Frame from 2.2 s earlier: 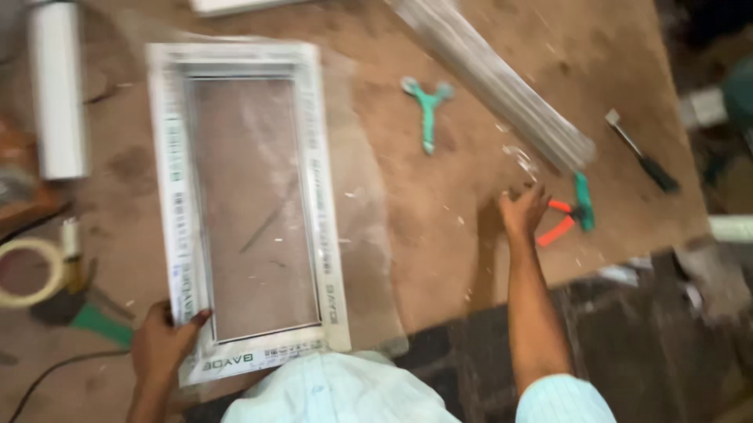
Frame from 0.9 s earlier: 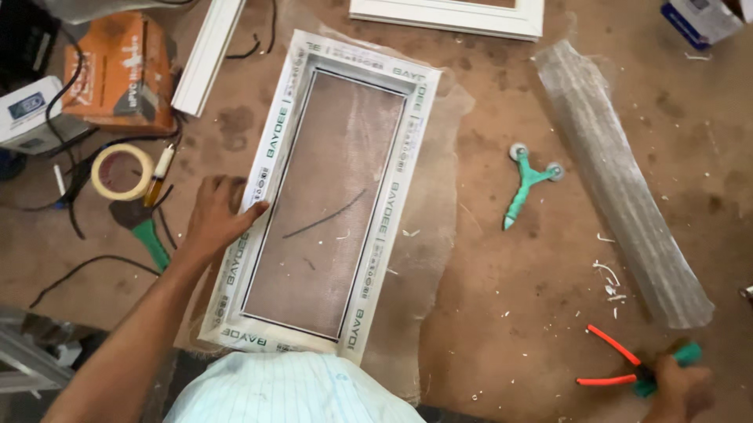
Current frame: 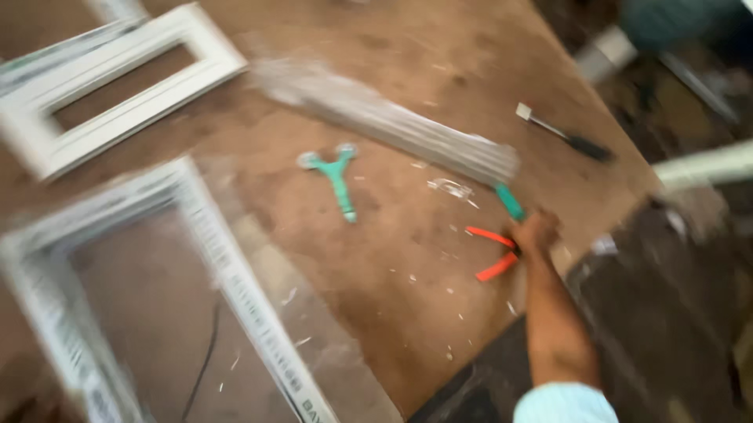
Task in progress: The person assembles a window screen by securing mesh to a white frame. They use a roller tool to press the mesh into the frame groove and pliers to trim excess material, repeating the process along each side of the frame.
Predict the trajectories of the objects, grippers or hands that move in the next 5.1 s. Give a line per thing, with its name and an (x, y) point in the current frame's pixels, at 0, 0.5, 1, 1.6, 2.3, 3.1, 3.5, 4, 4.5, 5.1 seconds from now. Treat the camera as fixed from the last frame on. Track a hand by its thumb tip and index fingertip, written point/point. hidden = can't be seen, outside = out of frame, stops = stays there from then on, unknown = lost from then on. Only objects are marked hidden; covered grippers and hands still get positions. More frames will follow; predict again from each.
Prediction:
green utility knife: (514, 208) (542, 188) (338, 289) stops
green Y-shaped spline roller: (335, 177) (335, 177) (335, 177) (335, 177) (335, 177) (309, 152) (188, 222) (195, 205) (186, 196) (191, 204)
right hand: (509, 221)/(528, 208) (536, 209)/(542, 208) (352, 299)/(359, 289) (472, 250)/(497, 233) (345, 201)/(355, 180) (311, 148)/(318, 134) (194, 213)/(205, 200) (204, 200)/(209, 173) (199, 189)/(197, 148) (204, 198)/(208, 170)

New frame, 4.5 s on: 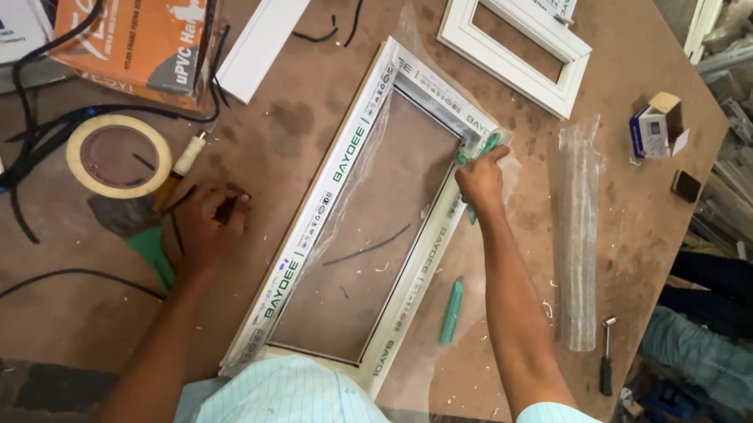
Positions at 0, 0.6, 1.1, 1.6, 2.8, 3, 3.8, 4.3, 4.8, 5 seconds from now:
green Y-shaped spline roller: (475, 170) (468, 176) (466, 184) (485, 158) (484, 159) (486, 147) (495, 145) (494, 133) (500, 155) (505, 135)
left hand: (244, 201)/(236, 198) (244, 197)/(237, 197) (246, 191)/(241, 190) (308, 243)/(287, 201) (315, 266)/(293, 214) (314, 264)/(293, 211) (315, 262)/(298, 219) (318, 263)/(301, 220) (322, 262)/(304, 219) (324, 263)/(305, 222)
right hand: (468, 164)/(506, 151) (462, 171)/(488, 164) (461, 176)/(483, 172) (477, 157)/(490, 159) (479, 157)/(499, 157) (472, 145)/(482, 151) (484, 138)/(497, 141) (485, 140)/(498, 139) (491, 153)/(497, 160) (486, 132)/(494, 140)

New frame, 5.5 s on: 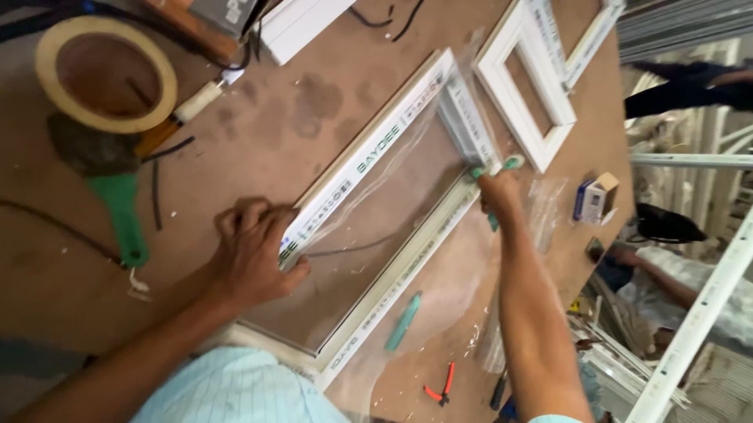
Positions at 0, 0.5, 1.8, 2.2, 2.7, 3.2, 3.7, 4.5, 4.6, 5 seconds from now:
green utility knife: (404, 322) (404, 322) (404, 322) (404, 322) (404, 322) (404, 322) (404, 322) (421, 333) (419, 334) (394, 342)
green Y-shaped spline roller: (494, 184) (487, 184) (478, 328) (427, 370) stops
left hand: (299, 257)/(294, 210) (301, 261)/(296, 217) (310, 257)/(310, 224) (290, 263)/(282, 232) (289, 272)/(270, 242) (395, 216)/(388, 175) (518, 147)/(518, 117) (529, 124)/(528, 108) (530, 128)/(528, 113) (541, 149)/(538, 136)
right hand: (481, 176)/(486, 183) (474, 179)/(490, 184) (467, 315)/(484, 317) (412, 358)/(427, 367) (386, 329)/(403, 324) (386, 343)/(418, 329) (403, 346)/(425, 332) (407, 353)/(420, 336) (408, 349)/(418, 334) (409, 334)/(408, 327)

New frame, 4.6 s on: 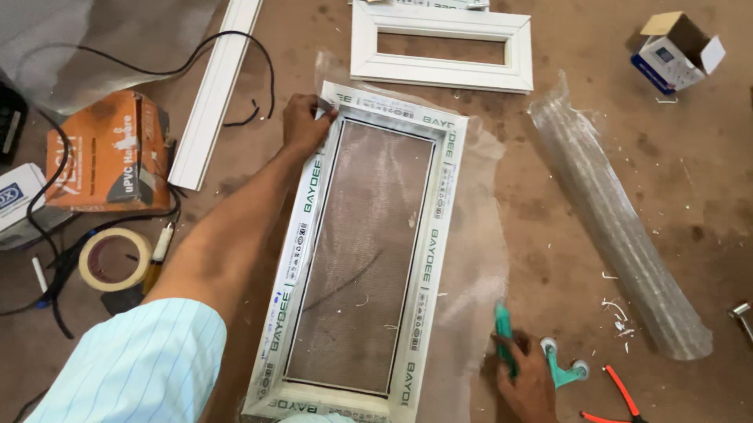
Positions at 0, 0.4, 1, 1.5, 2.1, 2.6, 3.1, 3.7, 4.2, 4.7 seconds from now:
green utility knife: (505, 337) (535, 375) (371, 190) (362, 165) (359, 168) (357, 168) (358, 166) (364, 165) stops
right hand: (501, 362)/(497, 337) (541, 353)/(546, 347) (358, 172)/(369, 154) (348, 142)/(359, 135) (348, 149)/(363, 143) (347, 152)/(362, 145) (342, 148)/(359, 141) (347, 149)/(368, 141) (346, 153)/(370, 141) (343, 156)/(368, 142)

